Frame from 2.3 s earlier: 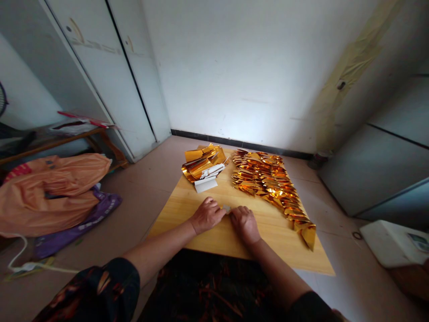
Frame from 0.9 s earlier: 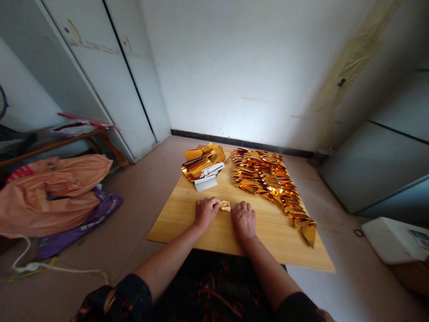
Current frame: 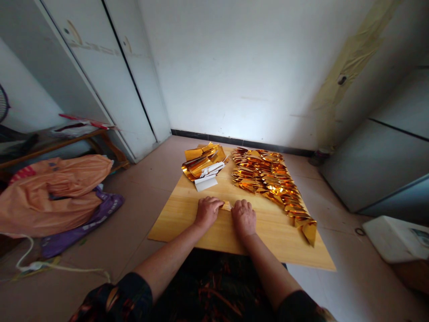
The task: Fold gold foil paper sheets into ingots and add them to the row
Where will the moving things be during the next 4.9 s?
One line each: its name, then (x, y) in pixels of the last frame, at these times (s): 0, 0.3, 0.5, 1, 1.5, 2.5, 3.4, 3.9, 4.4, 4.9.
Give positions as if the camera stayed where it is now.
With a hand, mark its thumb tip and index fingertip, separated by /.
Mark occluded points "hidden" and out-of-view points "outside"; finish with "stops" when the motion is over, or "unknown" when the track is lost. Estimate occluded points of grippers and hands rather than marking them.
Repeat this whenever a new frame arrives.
left hand: (217, 206)/(224, 205) (218, 208)/(224, 207) (219, 209)/(223, 208) (223, 209)/(225, 210) (224, 212)/(229, 213) (224, 214)/(230, 211) (222, 214)/(224, 213) (216, 215)/(224, 211) stops
right hand: (235, 207)/(236, 208) (233, 207)/(232, 210) (233, 208)/(232, 211) (237, 207)/(234, 208) (238, 208)/(235, 209) (238, 206)/(236, 206) (237, 208)/(236, 207) (230, 211)/(226, 212) (220, 215)/(225, 207) (231, 213)/(230, 209)

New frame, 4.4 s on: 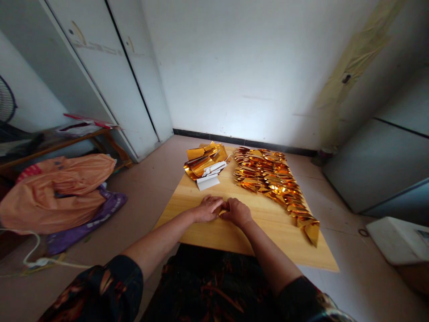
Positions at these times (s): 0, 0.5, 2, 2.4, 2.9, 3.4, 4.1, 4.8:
folded gold foil ingot: (223, 211) (225, 212) (226, 202) stops
left hand: (216, 215)/(226, 209) (216, 216)/(228, 209) (223, 205)/(228, 199) (227, 203)/(229, 195) (226, 204)/(230, 198) (228, 204)/(229, 192) (226, 207)/(228, 187) (227, 203)/(231, 196)
right hand: (222, 215)/(227, 207) (233, 212)/(232, 209) (233, 205)/(233, 209) (235, 203)/(236, 207) stops

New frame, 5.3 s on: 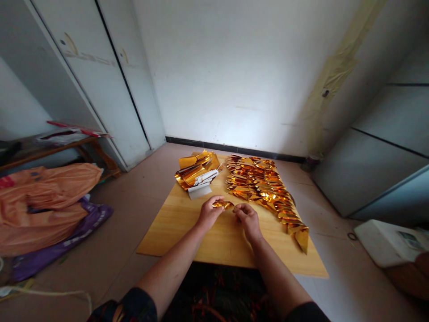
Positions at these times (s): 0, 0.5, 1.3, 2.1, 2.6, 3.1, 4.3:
folded gold foil ingot: (224, 206) (229, 205) (237, 197) (273, 173) (273, 172) (271, 170) hidden
left hand: (222, 208)/(224, 198) (226, 206)/(229, 198) (224, 208)/(220, 191) (216, 214)/(219, 209) stops
right hand: (235, 208)/(237, 208) (237, 205)/(240, 205) (248, 199)/(249, 199) (273, 176)/(272, 175) (271, 174)/(271, 173) (268, 174)/(269, 173) unknown

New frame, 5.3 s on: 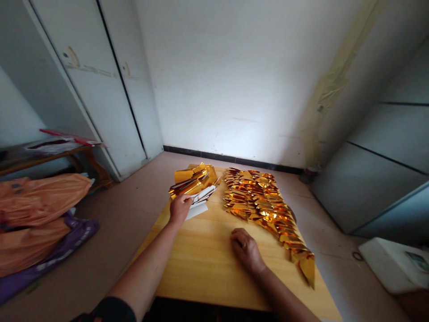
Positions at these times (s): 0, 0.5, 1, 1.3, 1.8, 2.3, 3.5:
white-backed gold foil sheet: (202, 193) (200, 193) (220, 233) (220, 234) (223, 242) (227, 247) (230, 238)
left hand: (191, 198)/(193, 199) (190, 202)/(189, 202) (218, 250)/(221, 254) (219, 253)/(222, 255) (210, 231)/(206, 236) (213, 230)/(213, 224) (226, 257)/(229, 251)
right hand: (235, 240)/(232, 244) (236, 241)/(232, 243) (241, 240)/(241, 234) (242, 243)/(239, 230) (235, 248)/(236, 230) (239, 247)/(236, 243) (238, 262)/(237, 244)

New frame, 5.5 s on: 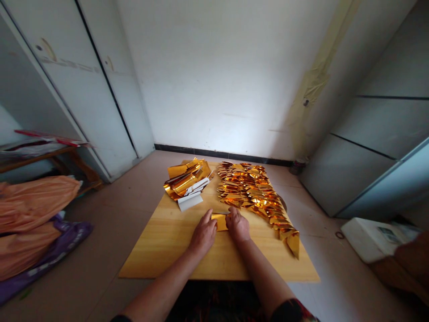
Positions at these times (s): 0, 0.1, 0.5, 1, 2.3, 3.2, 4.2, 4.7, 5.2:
white-backed gold foil sheet: (220, 222) (219, 222) (219, 222) (219, 222) (227, 227) stops
left hand: (212, 225)/(217, 222) (212, 226)/(216, 223) (212, 229)/(214, 224) (213, 228)/(214, 225) (218, 228)/(219, 227) (217, 228)/(222, 219) (222, 232)/(224, 220) (219, 232)/(224, 220) (223, 238)/(224, 220)

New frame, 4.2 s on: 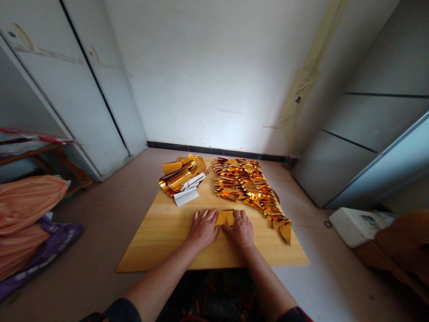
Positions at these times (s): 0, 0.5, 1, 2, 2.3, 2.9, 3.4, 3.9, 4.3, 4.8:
left hand: (218, 225)/(220, 214) (216, 225)/(221, 214) (219, 231)/(220, 214) (213, 214)/(213, 214) (212, 215)/(214, 214) (213, 215)/(217, 211) (217, 216)/(220, 219) (216, 216)/(219, 218) (216, 217)/(219, 218) (213, 217)/(220, 215)
right hand: (227, 224)/(233, 216) (240, 223)/(238, 213) (235, 226)/(230, 222) (231, 209)/(232, 213) (231, 209)/(232, 212) (231, 210)/(232, 212) (230, 211)/(230, 213) (221, 215)/(229, 213) (227, 217)/(230, 215) (237, 214)/(232, 213)

